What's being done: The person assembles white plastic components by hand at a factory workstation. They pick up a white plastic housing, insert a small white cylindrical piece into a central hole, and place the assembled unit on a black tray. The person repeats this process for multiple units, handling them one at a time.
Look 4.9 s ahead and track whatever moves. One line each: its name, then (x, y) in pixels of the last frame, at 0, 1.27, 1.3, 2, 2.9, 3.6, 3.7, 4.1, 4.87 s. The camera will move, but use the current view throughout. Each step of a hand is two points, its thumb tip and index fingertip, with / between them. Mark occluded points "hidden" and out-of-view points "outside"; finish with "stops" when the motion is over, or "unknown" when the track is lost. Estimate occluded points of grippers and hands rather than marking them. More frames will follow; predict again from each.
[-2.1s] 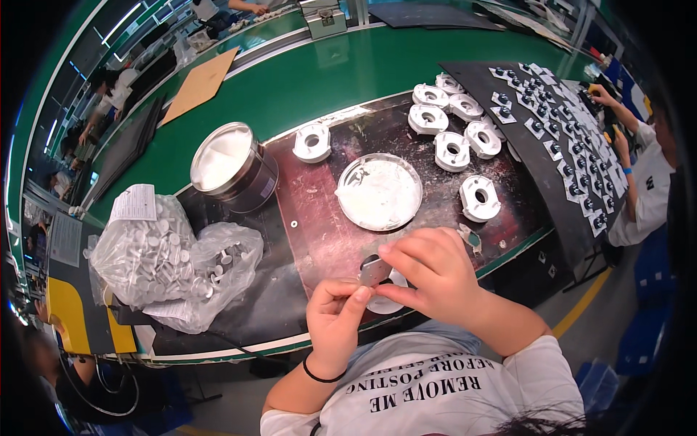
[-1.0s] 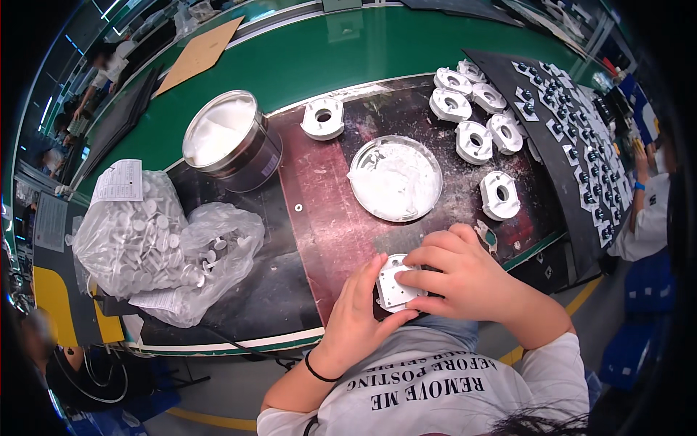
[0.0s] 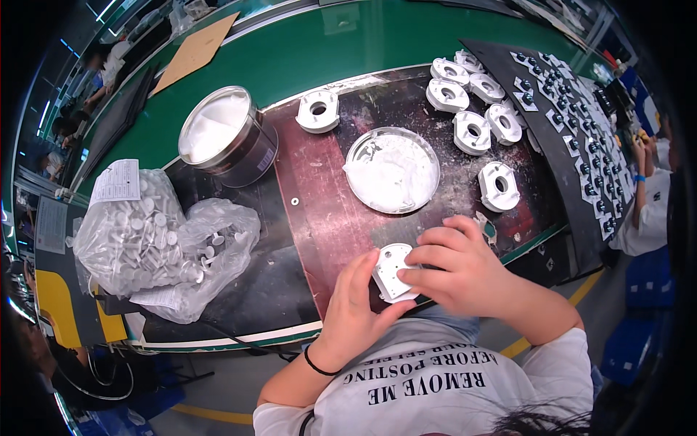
left hand: (408, 304)/(372, 249) (404, 306)/(393, 266) (405, 305)/(393, 266) (221, 245)/(218, 237) (362, 291)/(357, 266) (363, 290)/(356, 267) (363, 290)/(356, 268) (361, 290)/(356, 268) (367, 293)/(359, 265)
right hand: (418, 288)/(406, 276) (420, 286)/(413, 266) (420, 287)/(413, 266) (463, 266)/(464, 251) (445, 195)/(446, 186) (443, 194)/(443, 185) (442, 194)/(441, 185) (440, 194)/(439, 186) (449, 192)/(451, 184)

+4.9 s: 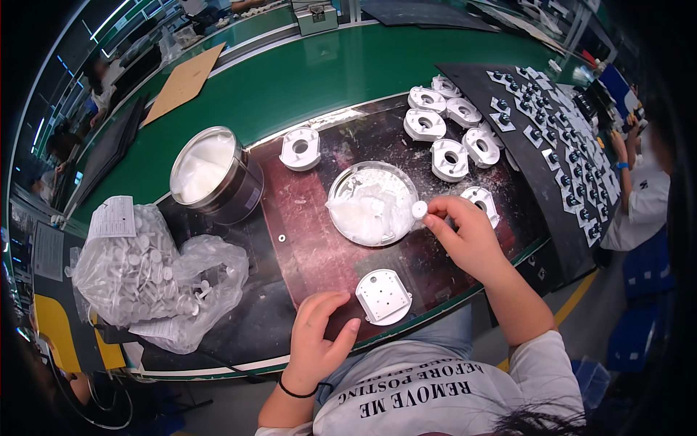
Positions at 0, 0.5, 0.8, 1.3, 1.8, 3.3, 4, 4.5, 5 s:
white plastic housing: (383, 298) (383, 298) (383, 298) (383, 298) (383, 299) (283, 104) (266, 111) stops
white plastic housing: (300, 148) (300, 148) (300, 148) (300, 148) (300, 148) (300, 148) (357, 315) (370, 300) (373, 301)
white plate with black lens: (383, 296) (383, 296) (383, 296) (383, 298) (383, 299) (281, 97) (264, 104) stops
small white round-headed pin: (419, 209) (417, 224) (416, 225) (377, 270) (375, 276) (272, 91) (257, 95) stops
left hand: (354, 322)/(344, 296) (352, 322)/(345, 296) (373, 329)/(344, 285) (393, 326)/(353, 270) (393, 325)/(355, 269) (313, 143)/(280, 114) (354, 341)/(350, 321) (338, 324)/(347, 302) (356, 339)/(359, 312)
right hand: (427, 221)/(429, 213) (429, 231)/(432, 223) (426, 242)/(425, 227) (382, 282)/(375, 269) (382, 284)/(375, 270) (456, 286)/(450, 281) (457, 298)/(453, 291) (493, 134)/(513, 109) (480, 130)/(511, 104)

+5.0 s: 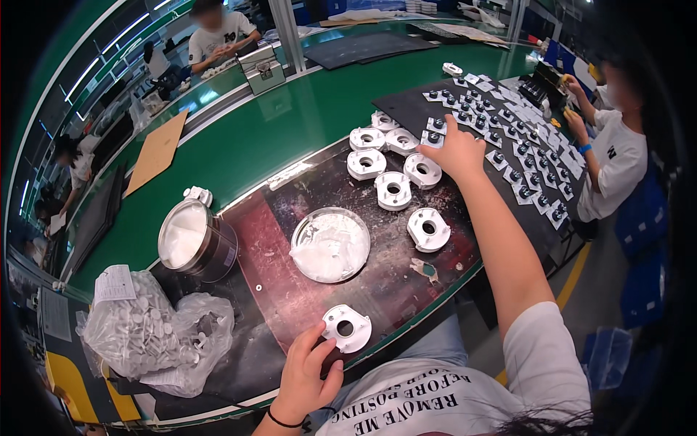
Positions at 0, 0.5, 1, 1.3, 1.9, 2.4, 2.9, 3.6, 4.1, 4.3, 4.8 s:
white plate with black lens: (433, 138) (438, 140) (348, 319) (328, 319) (343, 329) stops
small white round-headed pin: hidden hidden hidden hidden hidden hidden hidden hidden hidden (320, 328) (367, 247)
left hand: (338, 363)/(332, 339) (335, 362)/(326, 340) (349, 339)/(348, 337) (322, 333)/(309, 329) (370, 346)/(315, 304) (369, 345)/(313, 302) (372, 347)/(311, 302) (216, 316)/(210, 314) (229, 329)/(220, 319) (320, 345)/(311, 329) (341, 336)/(319, 306)
right hand: (424, 152)/(450, 119) (436, 153)/(449, 112) (371, 342)/(338, 270) (345, 339)/(326, 306) (367, 338)/(335, 320) (367, 333)/(341, 317) (372, 339)/(355, 326) (406, 327)/(387, 326) (405, 325)/(387, 325) (362, 331)/(341, 323) (378, 252)/(377, 245)

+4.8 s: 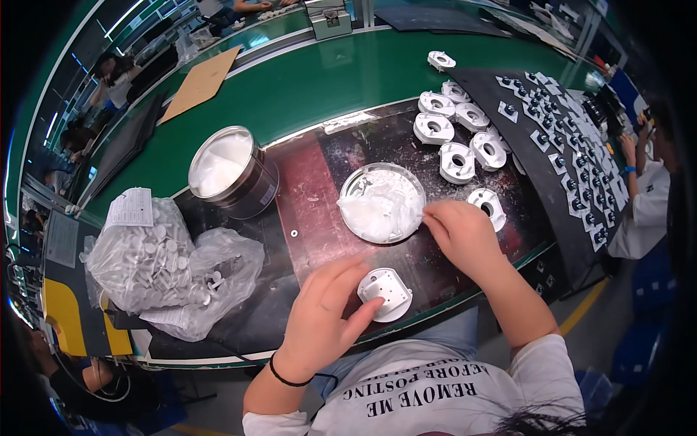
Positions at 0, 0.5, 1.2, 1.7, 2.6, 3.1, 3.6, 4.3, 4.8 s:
white plastic housing: (386, 295) (386, 295) (386, 295) (386, 296) (385, 296) (386, 298) (376, 295) (360, 96) (319, 98)
white plastic housing: (441, 61) (441, 61) (441, 61) (441, 61) (441, 61) (441, 61) (441, 61) (441, 61) (351, 61)
white plate with black lens: (386, 293) (386, 293) (386, 293) (386, 296) (385, 296) (386, 297) (376, 294) (358, 90) (316, 92)
small white round-headed pin: (420, 214) (419, 216) (415, 243) (378, 270) (385, 273) (385, 274) (368, 274) (347, 82) (309, 85)
left hand: (377, 304)/(364, 266) (356, 309)/(347, 283) (394, 328)/(351, 263) (398, 324)/(353, 254) (399, 323)/(352, 252) (400, 324)/(355, 254) (388, 324)/(343, 250) (374, 108)/(333, 66) (318, 86)/(285, 72)
right hand: (430, 222)/(431, 215) (431, 221)/(433, 218) (416, 257)/(409, 247) (380, 282)/(374, 271) (385, 282)/(380, 270) (394, 283)/(385, 267) (467, 280)/(461, 267) (468, 280)/(464, 275) (471, 291)/(467, 285)

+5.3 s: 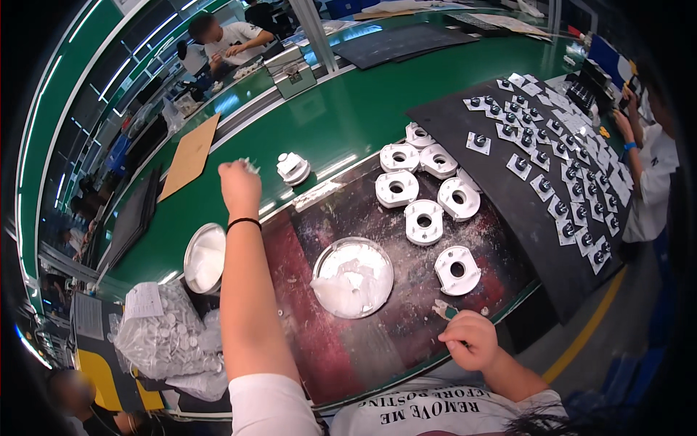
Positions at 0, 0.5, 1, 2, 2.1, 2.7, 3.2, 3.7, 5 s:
white plastic housing: (246, 169) (348, 355) (357, 362) (356, 358) (356, 358) (356, 358) (361, 363) stops
white plate with black lens: (543, 186) (543, 186) (549, 190) (366, 378) (362, 377) (345, 366) (356, 366) stops
left hand: (246, 173)/(244, 167) (342, 371)/(331, 347) (356, 382)/(345, 371) (357, 391)/(345, 388) (357, 390)/(348, 390) (340, 378)/(338, 374) (381, 383)/(335, 341) (382, 383)/(336, 342) (379, 379)/(321, 342)
right hand: (448, 339)/(443, 337) (450, 346)/(445, 343) (549, 197)/(557, 184) (381, 393)/(380, 362) (371, 397)/(373, 367) (357, 379)/(339, 360) (378, 375)/(353, 355) stops

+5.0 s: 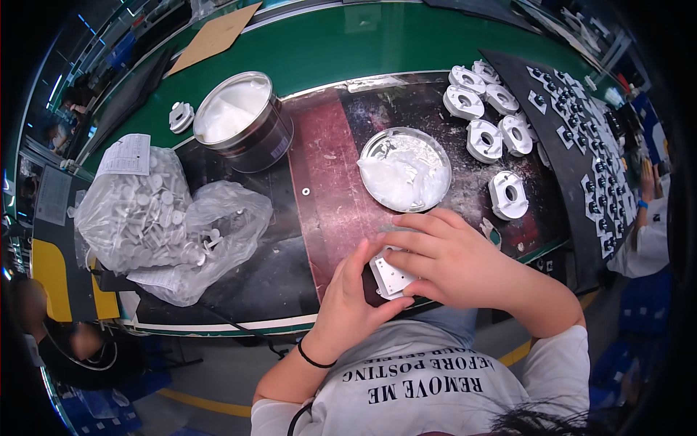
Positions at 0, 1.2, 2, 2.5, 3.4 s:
small white round-headed pin: hidden (218, 235) (231, 231) (392, 278) (440, 191)
left hand: (403, 301)/(364, 234) (217, 241)/(214, 230) (223, 244)/(224, 231) (390, 287)/(383, 267) (401, 312)/(403, 287)
right hand: (413, 292)/(395, 260) (420, 294)/(412, 282) (418, 290)/(409, 285) (423, 297)/(420, 268) (450, 194)/(450, 185)

